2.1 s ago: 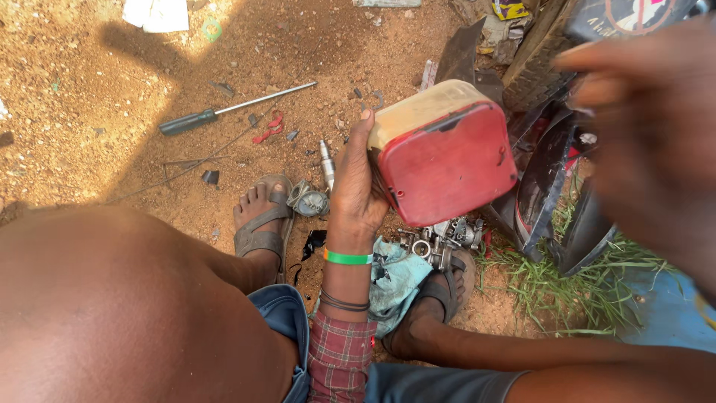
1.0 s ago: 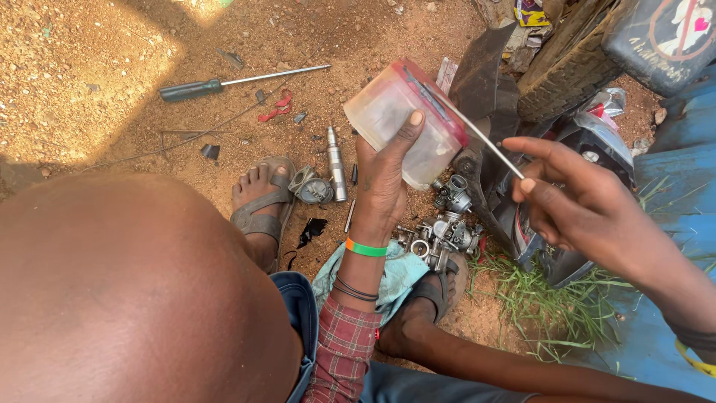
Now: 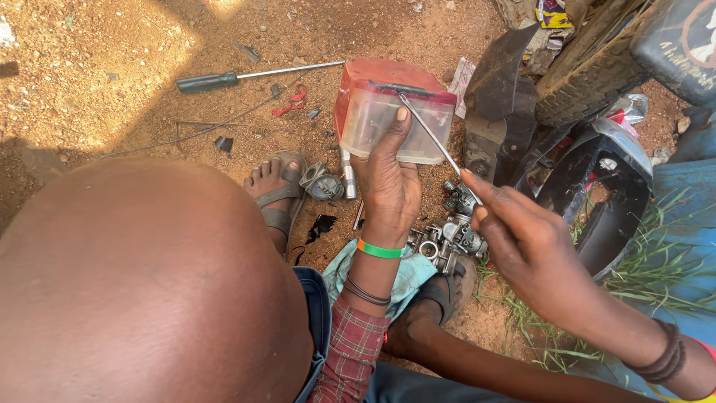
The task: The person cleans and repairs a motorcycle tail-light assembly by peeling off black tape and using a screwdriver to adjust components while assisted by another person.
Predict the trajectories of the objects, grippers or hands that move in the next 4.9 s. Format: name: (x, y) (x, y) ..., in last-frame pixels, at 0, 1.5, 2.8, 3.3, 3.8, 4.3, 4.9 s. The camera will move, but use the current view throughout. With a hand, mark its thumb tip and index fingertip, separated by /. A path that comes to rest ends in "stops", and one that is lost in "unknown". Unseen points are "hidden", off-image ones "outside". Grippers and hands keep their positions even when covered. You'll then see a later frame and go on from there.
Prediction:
red and clear plastic tail-light cover: (395, 110) (440, 131) (496, 166) (516, 155) (511, 169) (503, 180) (501, 221)
long flat-blade screwdriver with green handle: (475, 197) (524, 115) (620, 135) (660, 138) (605, 148) (565, 150) (575, 167)
left hand: (407, 117)/(376, 88) (477, 150)/(441, 107) (538, 191)/(538, 170) (507, 184)/(492, 124) (523, 195)/(537, 169) (514, 195)/(524, 181) (499, 200)/(519, 160)
right hand: (484, 221)/(467, 172) (496, 135)/(512, 109) (566, 152)/(566, 139) (614, 144)/(592, 156) (583, 169)/(585, 148) (557, 181)/(568, 158) (566, 195)/(571, 169)

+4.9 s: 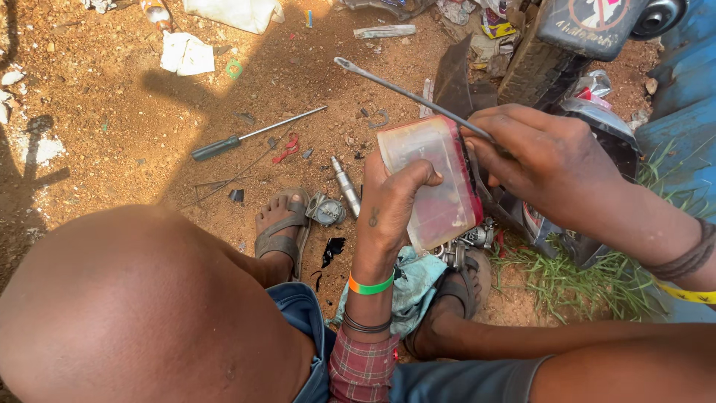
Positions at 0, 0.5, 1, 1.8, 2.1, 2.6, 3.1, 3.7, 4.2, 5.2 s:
red and clear plastic tail-light cover: (434, 188) (431, 190) (430, 200) (430, 201) (436, 203) (432, 201) (439, 203) (446, 146) (412, 185) (447, 183)
long flat-blade screwdriver with green handle: (472, 128) (466, 135) (457, 158) (458, 164) (471, 151) (462, 164) (475, 153) (493, 120) (503, 118) (494, 142)
left hand: (427, 171)/(439, 136) (425, 173)/(436, 151) (430, 181)/(438, 160) (431, 181)/(435, 174) (435, 183)/(441, 180) (430, 181)/(434, 177) (436, 185)/(442, 175) (423, 178)/(427, 132) (342, 135)/(388, 119) (370, 135)/(385, 122)
right hand: (473, 152)/(471, 130) (476, 162)/(464, 127) (484, 180)/(457, 139) (473, 184)/(454, 150) (483, 172)/(467, 150) (475, 184)/(458, 153) (484, 171)/(475, 151) (487, 146)/(485, 142) (496, 143)/(496, 112) (472, 185)/(467, 176)

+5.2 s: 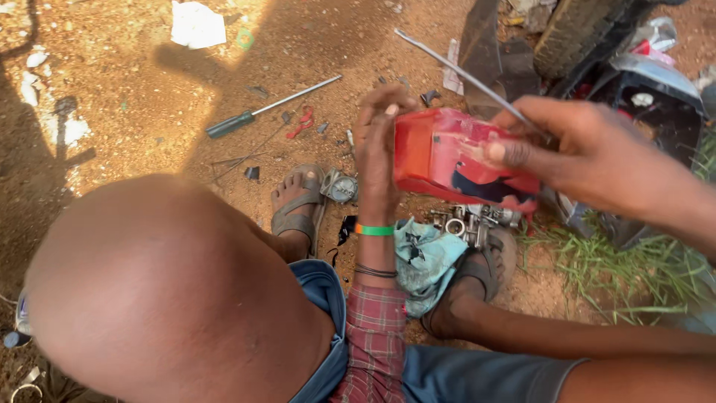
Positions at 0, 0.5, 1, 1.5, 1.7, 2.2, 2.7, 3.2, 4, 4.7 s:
red and clear plastic tail-light cover: (464, 159) (504, 170) (465, 121) (370, 103) (366, 106) (358, 103) (342, 116) (369, 128) (363, 115) (426, 112)
long flat-blade screwdriver with green handle: (517, 114) (495, 146) (555, 77) (476, 145) (467, 146) (435, 132) (417, 132) (410, 117) (498, 143) (487, 99)
left hand: (383, 110)/(399, 95) (494, 211)/(488, 184) (486, 152)/(486, 142) (400, 108)/(381, 91) (402, 110)/(379, 89) (404, 121)/(366, 93) (397, 121)/(373, 106) (407, 129)/(382, 116) (412, 124)/(371, 101) (466, 142)/(450, 110)
right hand: (491, 161)/(486, 152) (515, 169)/(524, 141) (513, 98)/(526, 40) (496, 184)/(466, 117) (491, 187)/(460, 124) (472, 189)/(436, 122) (464, 202)/(424, 132) (449, 175)/(415, 121) (480, 160)/(464, 107) (497, 123)/(485, 104)

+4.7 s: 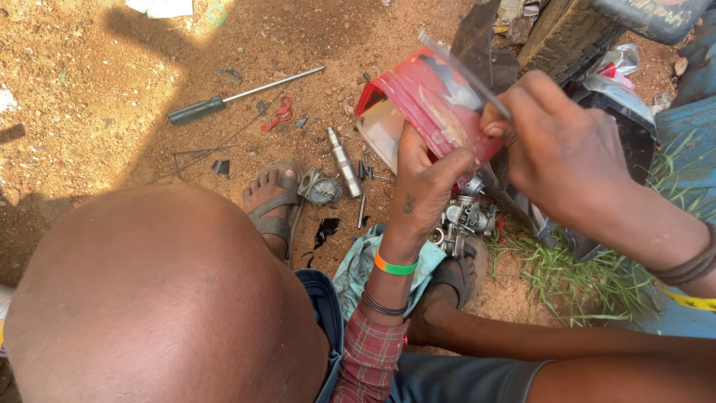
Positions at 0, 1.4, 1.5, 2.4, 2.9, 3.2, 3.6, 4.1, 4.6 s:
red and clear plastic tail-light cover: (431, 112) (353, 103) (348, 101) (332, 103) (322, 96) (321, 95) (310, 96) (301, 117) (316, 104)
long flat-blade screwdriver with green handle: (498, 106) (448, 164) (440, 160) (394, 110) (407, 146) (405, 144) (391, 142) (370, 148) (385, 113)
left hand: (470, 148)/(454, 112) (382, 116)/(379, 107) (377, 114)/(375, 106) (354, 106)/(358, 95) (347, 105)/(346, 100) (347, 103)/(343, 99) (344, 107)/(338, 101) (332, 116)/(331, 114) (344, 110)/(339, 95)
right hand: (504, 133)/(495, 112) (437, 173)/(406, 119) (430, 170)/(398, 116) (391, 123)/(366, 66) (399, 160)/(369, 104) (393, 157)/(367, 105) (385, 157)/(356, 103) (365, 155)/(342, 118) (356, 101)/(344, 58)

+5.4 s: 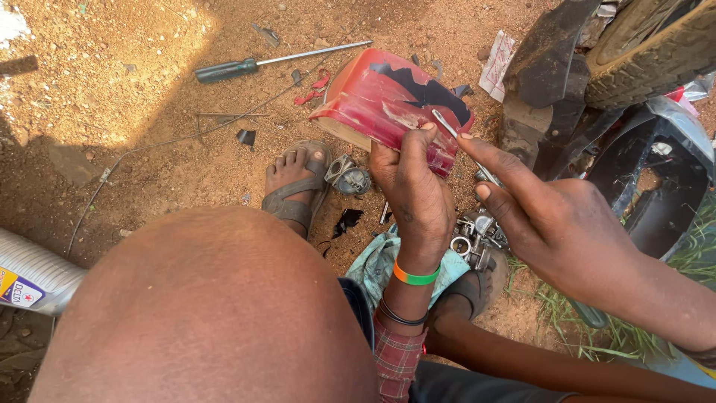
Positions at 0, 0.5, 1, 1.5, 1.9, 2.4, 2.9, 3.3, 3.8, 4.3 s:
red and clear plastic tail-light cover: (394, 107) (390, 105) (456, 108) (448, 115) (436, 114) (458, 124) (441, 123) (452, 116) (454, 121) (455, 121)
long flat-blade screwdriver with green handle: (498, 185) (489, 173) (599, 116) (574, 123) (539, 124) (553, 119) (534, 132) (544, 121) (560, 132) (562, 119)
left hand: (423, 127)/(419, 122) (434, 129)/(444, 120) (474, 135)/(475, 125) (493, 146)/(499, 135) (501, 139)/(505, 116) (494, 142)/(501, 132) (509, 142)/(507, 118) (518, 154)/(521, 124) (515, 152)/(516, 126) (512, 161)/(525, 130)
right hand: (481, 204)/(466, 134) (488, 187)/(469, 131) (573, 104)/(583, 46) (528, 126)/(535, 95) (519, 133)/(526, 103) (522, 123)/(526, 104) (517, 133)/(521, 112) (525, 134)/(542, 107) (535, 135)/(533, 113) (539, 133)/(554, 111)

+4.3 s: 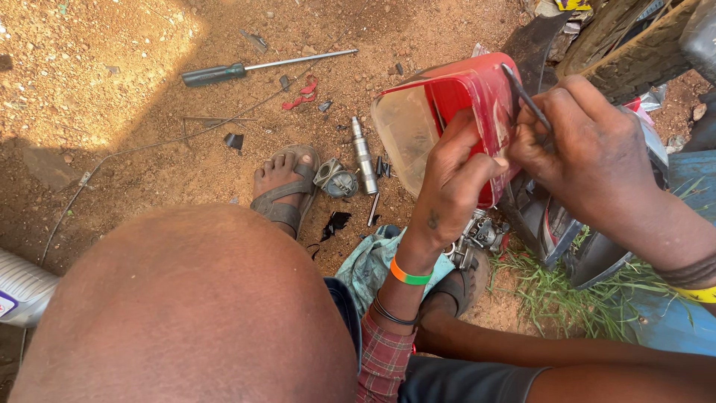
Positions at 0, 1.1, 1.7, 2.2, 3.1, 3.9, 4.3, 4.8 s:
red and clear plastic tail-light cover: (443, 123) (445, 115) (456, 117) (474, 126) (543, 148) (582, 141) (581, 149) (591, 158)
long flat-blade screwdriver with green handle: (544, 121) (551, 128) (540, 125) (595, 118) (630, 120) (673, 128) (668, 139) (654, 139)
left hand: (498, 161)/(510, 131) (504, 165)/(514, 112) (502, 170)/(521, 118) (498, 149)/(494, 118) (496, 176)/(494, 96) (528, 176)/(516, 118) (536, 170)/(503, 135) (578, 185)/(542, 122)
right hand: (523, 134)/(536, 113) (524, 132)/(532, 111) (520, 137)/(543, 124) (548, 113)/(557, 98) (583, 142)/(572, 97) (604, 136)/(614, 75) (603, 142)/(606, 94) (638, 134)/(582, 123)

